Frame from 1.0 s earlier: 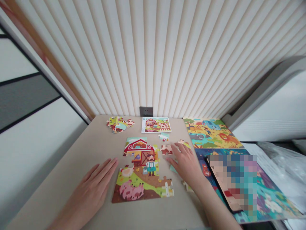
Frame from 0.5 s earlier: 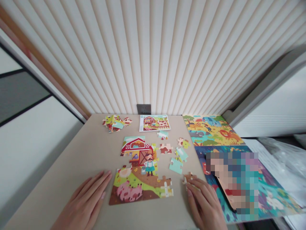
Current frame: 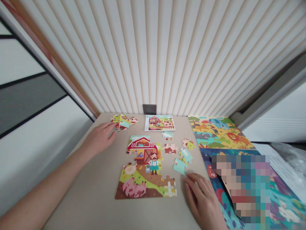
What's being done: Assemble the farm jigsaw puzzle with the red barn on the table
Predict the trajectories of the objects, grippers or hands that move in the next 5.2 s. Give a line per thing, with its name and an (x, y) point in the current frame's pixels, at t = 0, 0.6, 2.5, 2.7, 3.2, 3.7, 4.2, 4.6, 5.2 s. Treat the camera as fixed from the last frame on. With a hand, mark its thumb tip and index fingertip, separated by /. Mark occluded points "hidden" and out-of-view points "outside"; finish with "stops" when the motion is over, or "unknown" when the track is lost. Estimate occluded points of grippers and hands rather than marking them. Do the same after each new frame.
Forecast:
cream and brown cow puzzle piece with yellow edge: hidden hidden (112, 119) (113, 119) (110, 118) (125, 120) (146, 138) (161, 172) (172, 166)
left hand: (116, 131)/(118, 124) (133, 125)/(134, 118) (117, 121)/(116, 116) (118, 121)/(117, 116) (108, 118)/(107, 114) (122, 121)/(122, 117) (144, 137)/(145, 134) (158, 171)/(161, 164) (126, 129)/(122, 121)
right hand: (187, 188)/(183, 180) (187, 188)/(183, 179) (187, 188)/(184, 179) (187, 188)/(185, 179) (187, 188)/(184, 179) (187, 187)/(184, 179) (187, 188)/(183, 180) (169, 180)/(169, 164) (178, 172)/(178, 161)

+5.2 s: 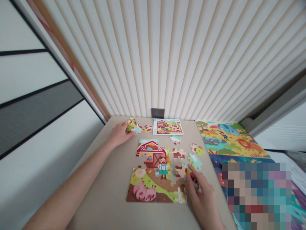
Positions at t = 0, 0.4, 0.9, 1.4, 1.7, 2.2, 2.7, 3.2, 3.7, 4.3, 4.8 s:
red barn edge puzzle piece: hidden hidden (129, 125) (130, 125) (128, 124) (130, 128) (130, 133) (126, 136) (139, 159) stops
light blue sky puzzle piece: (137, 129) (138, 129) (140, 128) (144, 134) stops
left hand: (135, 132)/(131, 124) (135, 130)/(131, 123) (134, 127)/(130, 118) (132, 126)/(129, 119) (127, 127)/(128, 123) (133, 128)/(133, 122) (133, 135)/(130, 126) (130, 137)/(126, 134) (144, 163)/(141, 152) (140, 167)/(140, 157) (140, 166)/(144, 156)

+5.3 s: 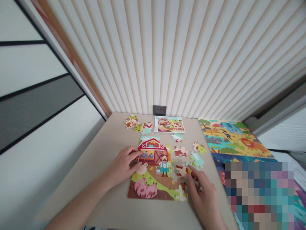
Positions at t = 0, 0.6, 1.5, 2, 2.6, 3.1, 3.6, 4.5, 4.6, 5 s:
left hand: (141, 162)/(144, 154) (140, 162)/(145, 154) (139, 162)/(146, 155) (138, 161)/(145, 158) (142, 165)/(148, 156) (146, 173)/(152, 158) (143, 173)/(149, 154) (138, 174)/(143, 153) stops

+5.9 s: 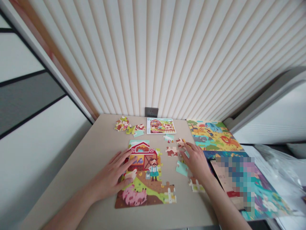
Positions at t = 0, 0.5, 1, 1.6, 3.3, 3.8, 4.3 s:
left hand: (131, 177)/(137, 159) (131, 176)/(137, 159) (130, 175)/(137, 158) (131, 175)/(137, 159) (125, 175)/(133, 159) (129, 175)/(136, 158) (124, 140)/(126, 131)
right hand: (183, 151)/(183, 144) (193, 186)/(190, 176) (188, 183)/(185, 173) (190, 181)/(186, 171) unknown

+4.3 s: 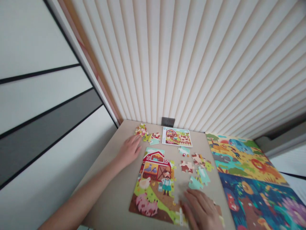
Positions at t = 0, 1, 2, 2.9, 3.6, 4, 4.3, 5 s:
cream cow body puzzle piece with brown patch: (141, 132) (139, 135) (169, 182) (172, 193) (171, 192) (175, 186) (176, 171) (172, 165)
left hand: (140, 147)/(143, 138) (137, 137)/(139, 133) (147, 197)/(152, 184) (137, 190)/(142, 175) (158, 208)/(164, 191) (156, 208)/(162, 190) (154, 211)/(162, 192) (144, 130)/(140, 129)
right hand: (190, 211)/(186, 199) (154, 193)/(149, 187) (176, 183)/(172, 172) (174, 200)/(170, 182) (173, 199)/(172, 181) (174, 193)/(174, 177) (175, 176)/(175, 165) (173, 172)/(171, 162)

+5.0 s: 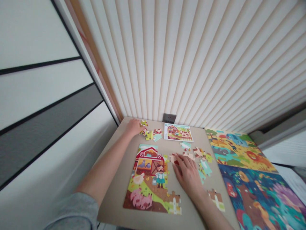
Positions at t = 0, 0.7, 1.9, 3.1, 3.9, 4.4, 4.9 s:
brown spotted cow puzzle piece: (158, 132) (157, 132) (177, 178) (174, 181) (173, 173) (176, 174) (182, 176)
green and cream spotted puzzle piece: (142, 130) (140, 131) (139, 130) (140, 130) (139, 130) (138, 130) (131, 128)
left hand: (145, 127)/(140, 126) (140, 127)/(140, 126) (139, 131)/(140, 126) (139, 133)/(139, 127) (139, 133)/(139, 127) (139, 133)/(139, 127) (135, 130)/(132, 123)
right hand: (176, 166)/(174, 157) (163, 134)/(157, 130) (185, 181)/(176, 170) (180, 189)/(177, 174) (179, 180)/(174, 166) (181, 182)/(177, 168) (162, 141)/(158, 138)

